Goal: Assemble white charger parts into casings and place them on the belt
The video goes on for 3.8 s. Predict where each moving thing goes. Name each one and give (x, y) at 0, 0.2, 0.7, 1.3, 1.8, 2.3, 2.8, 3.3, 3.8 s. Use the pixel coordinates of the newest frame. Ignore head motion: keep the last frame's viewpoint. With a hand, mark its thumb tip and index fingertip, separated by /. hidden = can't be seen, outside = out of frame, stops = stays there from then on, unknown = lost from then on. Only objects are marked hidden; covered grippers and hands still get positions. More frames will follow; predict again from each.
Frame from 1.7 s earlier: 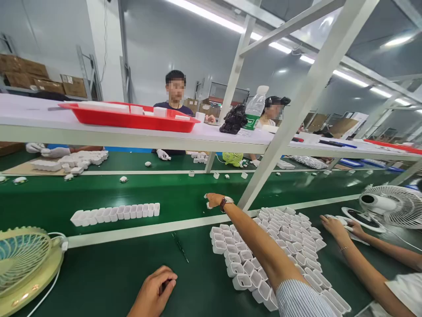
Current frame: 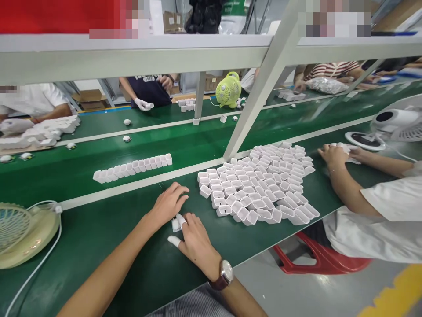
white charger insert: (177, 224) (173, 226) (182, 231) (148, 218) (146, 220) (137, 210) (134, 213) (132, 215) (137, 216)
white charger casing: (205, 191) (205, 191) (196, 192) (122, 213) (124, 211) (129, 216) (128, 215) (129, 216) (135, 215)
left hand: (184, 194)/(189, 192) (192, 197)/(198, 189) (192, 193)/(194, 195) (114, 211)/(119, 201) (134, 217)/(123, 196) (133, 220)/(125, 201) (134, 220)/(126, 201) (137, 222)/(130, 203) (137, 222)/(139, 212)
right hand: (173, 234)/(177, 229) (176, 233)/(177, 230) (189, 235)/(183, 220) (151, 216)/(148, 211) (153, 218)/(140, 219) (148, 213)/(135, 199) (145, 216)/(133, 203) (145, 220)/(130, 204) (145, 217)/(136, 202)

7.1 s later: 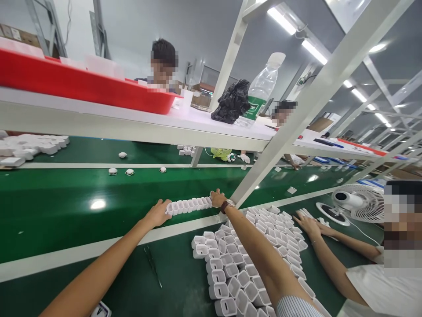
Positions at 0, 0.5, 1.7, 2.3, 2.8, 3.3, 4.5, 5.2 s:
row of white casings: (200, 203) (174, 213) (126, 259) (133, 255) (131, 245) outside outside outside
row of white casings: (178, 208) (135, 222) outside outside outside outside outside outside
left hand: (169, 216)/(171, 205) (123, 231)/(128, 218) outside/(25, 287) (74, 308)/(105, 261) (103, 273)/(112, 240) outside/(191, 299) (79, 306)/(78, 274) outside/(3, 304)

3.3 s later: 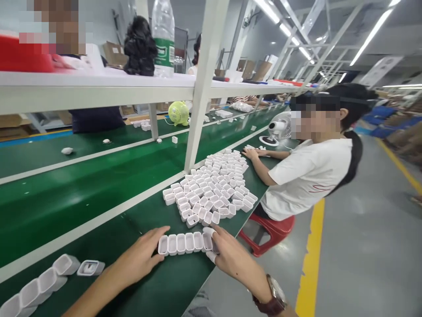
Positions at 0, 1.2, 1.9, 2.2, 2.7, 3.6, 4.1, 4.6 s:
row of white casings: (187, 243) (213, 226) stops
row of white casings: (38, 287) (38, 287) (19, 298) (58, 248) (158, 243) (170, 238) (169, 226) (176, 224)
white charger casing: hidden hidden hidden hidden hidden (156, 249) (166, 245) (181, 234)
left hand: (158, 251)/(168, 227) (53, 259)/(42, 244) outside (41, 274)/(30, 259) (149, 264)/(147, 246) (167, 253)/(158, 217) (166, 256)/(156, 224) (172, 238)/(164, 208)
right hand: (220, 249)/(210, 246) (201, 207)/(192, 193) (49, 256)/(71, 258) (87, 214)/(97, 217) (161, 214)/(165, 217) (184, 261)/(178, 256) (186, 257)/(175, 252) (183, 261)/(176, 250)

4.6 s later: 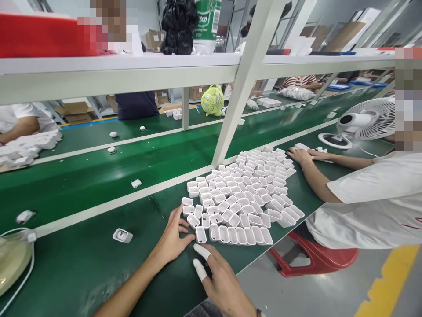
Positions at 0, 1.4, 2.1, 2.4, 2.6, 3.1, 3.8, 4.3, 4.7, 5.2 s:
white charger casing: (122, 236) (117, 237) (107, 238) (106, 236) (104, 236) (98, 234) (91, 234) (81, 236) (82, 238) (89, 192)
left hand: (191, 232)/(186, 201) (131, 234)/(123, 219) (126, 242)/(120, 222) (125, 241)/(120, 223) (124, 241)/(123, 230) (123, 242)/(120, 233) (121, 236)/(125, 225) (120, 236)/(120, 226) (118, 235)/(116, 227) (107, 189)/(104, 186)
right hand: (200, 260)/(193, 246) (131, 234)/(124, 228) (123, 242)/(114, 229) (125, 241)/(117, 227) (127, 240)/(120, 226) (123, 250)/(115, 225) (128, 237)/(121, 228) (127, 240)/(117, 230) (143, 222)/(138, 216) (132, 246)/(128, 241)

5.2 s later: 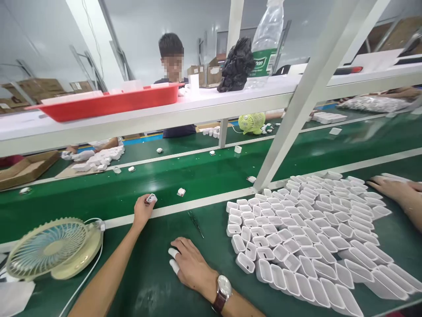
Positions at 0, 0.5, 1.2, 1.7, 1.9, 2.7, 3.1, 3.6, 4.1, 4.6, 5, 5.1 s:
white charger casing: (151, 200) (171, 192) stops
white charger insert: (181, 192) (188, 190) (177, 238) (176, 239) (176, 239) (175, 239) (174, 238) (172, 237) (172, 235) (165, 242) stops
white charger casing: (245, 262) (245, 262) (245, 262) (244, 267) (217, 251) (154, 238) (157, 240) (156, 239) (157, 241) (161, 242) stops
left hand: (154, 198)/(151, 195) (190, 192)/(187, 184) (176, 242)/(181, 227) (241, 266)/(245, 273) (208, 249)/(213, 252) (154, 245)/(150, 224) (159, 246)/(154, 225) (159, 246)/(154, 224) (157, 244)/(156, 228) (160, 247)/(156, 226) stops
right hand: (173, 260)/(168, 253) (173, 262)/(171, 256) (162, 297)/(160, 295) (171, 282)/(153, 279) (168, 273)/(162, 274) (182, 240)/(172, 227) (179, 243)/(170, 232) (180, 242)/(170, 230) (177, 241)/(170, 229) (174, 247)/(164, 231) stops

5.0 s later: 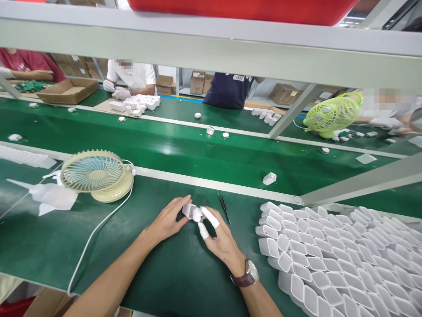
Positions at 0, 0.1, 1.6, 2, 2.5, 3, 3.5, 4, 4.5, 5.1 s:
white charger casing: (189, 210) (189, 211) (191, 214) (197, 214) (196, 215) (196, 216) (196, 216) (192, 211) (190, 210) (193, 214)
left hand: (188, 215)/(191, 195) (188, 215)/(191, 196) (190, 218)/(195, 200) (192, 222)/(196, 205) (193, 221)/(196, 216) (193, 221)/(196, 217) (194, 221)/(198, 220) (192, 216)/(193, 213) (190, 215)/(190, 207) (191, 218)/(192, 204)
right hand: (204, 224)/(202, 205) (204, 224)/(201, 206) (200, 224)/(199, 205) (203, 220)/(201, 202) (203, 223)/(200, 204) (204, 223)/(200, 204) (203, 223)/(199, 205) (202, 222)/(201, 209) (201, 221)/(205, 228) (196, 227)/(198, 211)

